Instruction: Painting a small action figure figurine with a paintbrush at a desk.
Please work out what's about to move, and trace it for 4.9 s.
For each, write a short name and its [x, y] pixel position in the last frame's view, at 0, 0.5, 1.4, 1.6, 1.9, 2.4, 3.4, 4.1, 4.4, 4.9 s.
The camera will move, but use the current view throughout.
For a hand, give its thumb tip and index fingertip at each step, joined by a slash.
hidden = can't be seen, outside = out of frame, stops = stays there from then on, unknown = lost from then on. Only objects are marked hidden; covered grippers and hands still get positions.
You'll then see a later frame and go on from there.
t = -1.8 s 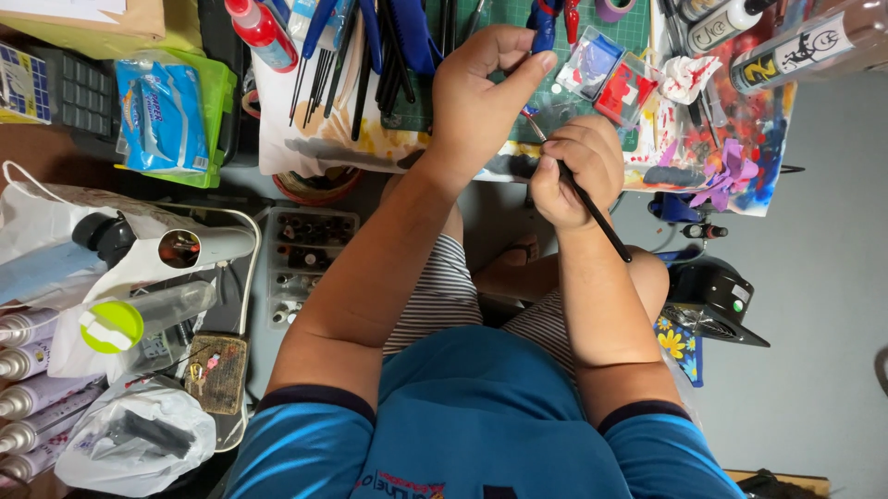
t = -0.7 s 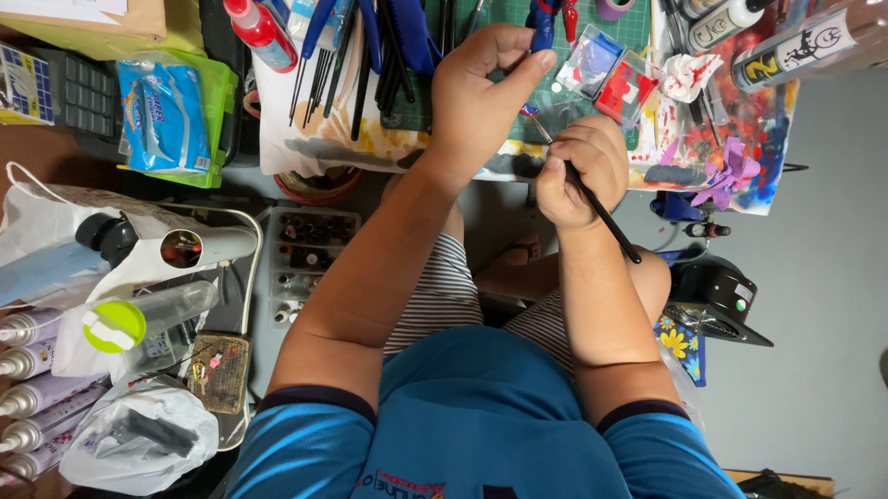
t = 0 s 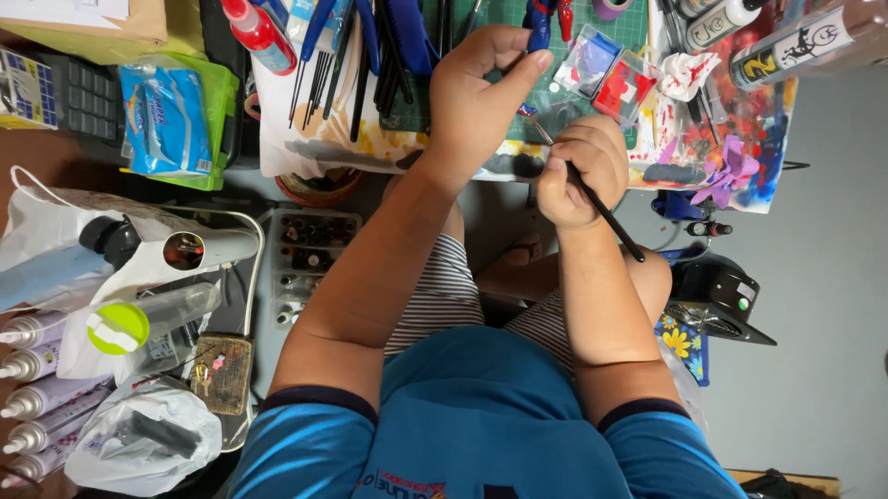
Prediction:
red and blue action figure: [542, 14] outside outside outside [497, 2] [500, 1] [496, 8] stops
black-handled paintbrush: [586, 187] [700, 145] [706, 156] [674, 163] [647, 156] [625, 155] [642, 155] [629, 156] stops
left hand: [541, 58]/[537, 58] [541, 52]/[531, 37] [492, 35]/[515, 25] [479, 37]/[498, 23] [491, 25]/[516, 9] [492, 25]/[520, 15] [504, 29]/[530, 22] stops
right hand: [558, 154]/[557, 157] [674, 111]/[672, 111] [688, 124]/[677, 115] [651, 134]/[649, 122] [626, 131]/[623, 119] [606, 132]/[604, 124] [628, 137]/[625, 126] [609, 136]/[601, 130] stops

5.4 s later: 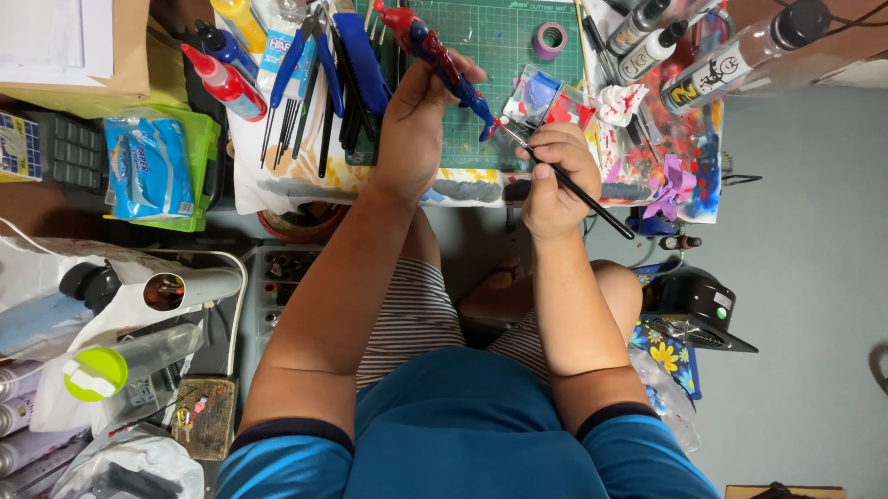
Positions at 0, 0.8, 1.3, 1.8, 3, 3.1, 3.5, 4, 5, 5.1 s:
red and blue action figure: [438, 58] [439, 57] [440, 56] [445, 51] [439, 27] [442, 30] [443, 26] [440, 28] [436, 36] [434, 33]
black-handled paintbrush: [565, 180] [564, 184] [564, 187] [596, 174] [584, 182] [571, 186] [539, 193] [536, 187] [631, 160] [622, 156]
left hand: [446, 76]/[467, 71] [442, 73]/[468, 71] [446, 75]/[469, 71] [447, 74]/[463, 55] [434, 63]/[451, 44] [439, 63]/[456, 43] [446, 70]/[459, 53] [443, 71]/[465, 70] [433, 73]/[448, 65] [433, 73]/[442, 63]
right hand: [542, 163]/[537, 155] [541, 166]/[535, 162] [540, 167]/[532, 167] [583, 161]/[577, 155] [554, 154]/[556, 155] [538, 154]/[538, 157] [503, 160]/[506, 158] [509, 162]/[507, 158] [595, 141]/[590, 146] [590, 139]/[585, 142]

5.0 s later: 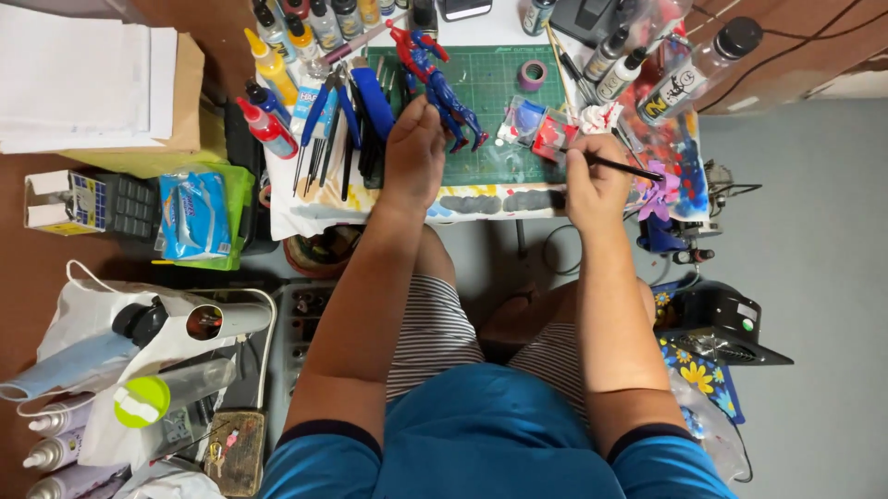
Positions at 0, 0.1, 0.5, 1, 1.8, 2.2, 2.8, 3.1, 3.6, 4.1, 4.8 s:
red and blue action figure: [433, 78] [432, 76] [432, 76] [456, 81] [457, 86] [463, 79] [452, 85] [453, 87] [454, 88] [467, 100] [487, 121]
black-handled paintbrush: [610, 164] [602, 161] [616, 162] [643, 166] [642, 168] [644, 168] [642, 170] [636, 175] [621, 176] [608, 171] [608, 170]
left hand: [433, 108]/[445, 100] [433, 109]/[439, 99] [435, 106]/[445, 100] [440, 115]/[457, 108] [447, 116]/[464, 114] [456, 114]/[467, 106] [469, 119]/[467, 117] [470, 121]/[471, 124] [473, 126]/[476, 128] [464, 135]/[476, 131] [476, 139]/[487, 140]
right hand: [577, 151]/[573, 155] [572, 149]/[569, 152] [586, 150]/[581, 150] [622, 148]/[620, 147] [616, 150]/[617, 148] [618, 151]/[619, 147] [618, 152]/[619, 147] [611, 153]/[613, 151] [598, 158]/[599, 154] stops

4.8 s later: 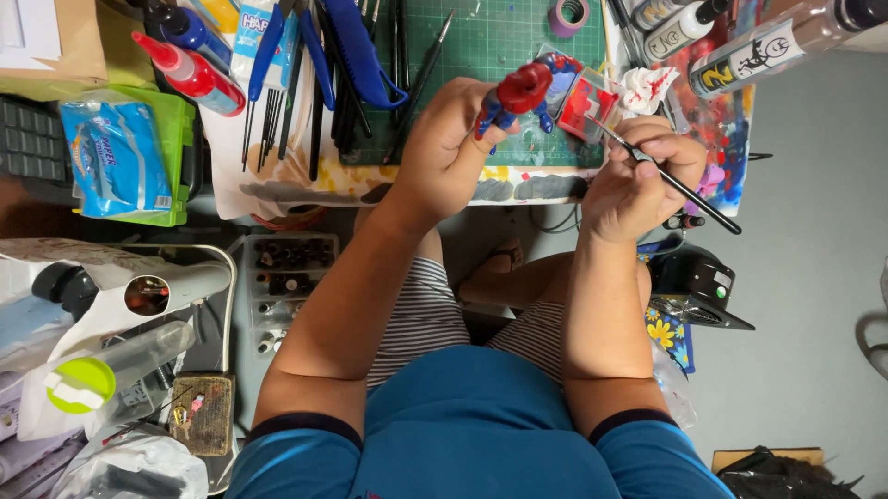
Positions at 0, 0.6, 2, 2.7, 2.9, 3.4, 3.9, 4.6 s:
red and blue action figure: [518, 97] [467, 52] [435, 40] stops
black-handled paintbrush: [663, 175] [641, 191] [543, 183] [544, 189] [545, 184] [547, 187] [546, 187] [546, 179]
left hand: [500, 122]/[513, 122] [463, 95]/[495, 98] [443, 74]/[471, 74] stops
right hand: [645, 160]/[649, 153] [616, 177]/[622, 170] [519, 161]/[522, 155] [518, 165]/[520, 160] [522, 159]/[525, 155] [522, 163]/[525, 158] [520, 163]/[525, 160] [521, 157]/[525, 150]

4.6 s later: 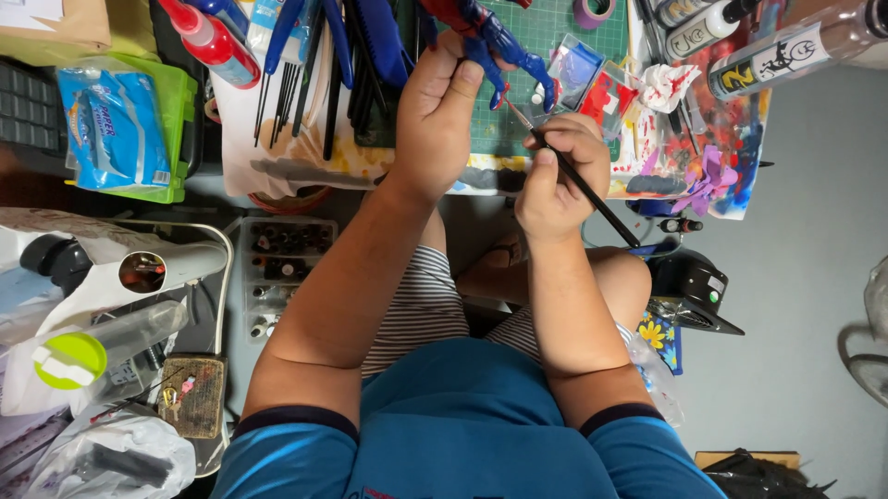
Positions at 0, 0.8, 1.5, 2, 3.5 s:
red and blue action figure: [472, 21] [474, 22] [482, 22] [482, 21] [450, 2]
black-handled paintbrush: [572, 173] [575, 176] [665, 157] [615, 206] [573, 163]
left hand: [475, 62]/[504, 62] [476, 62]/[505, 62] [486, 67]/[517, 69] [484, 69]/[514, 68] [463, 56]/[484, 49]
right hand: [548, 149]/[552, 143] [552, 150]/[554, 146] [630, 135]/[626, 129] [591, 181]/[584, 175] [548, 135]/[548, 131]

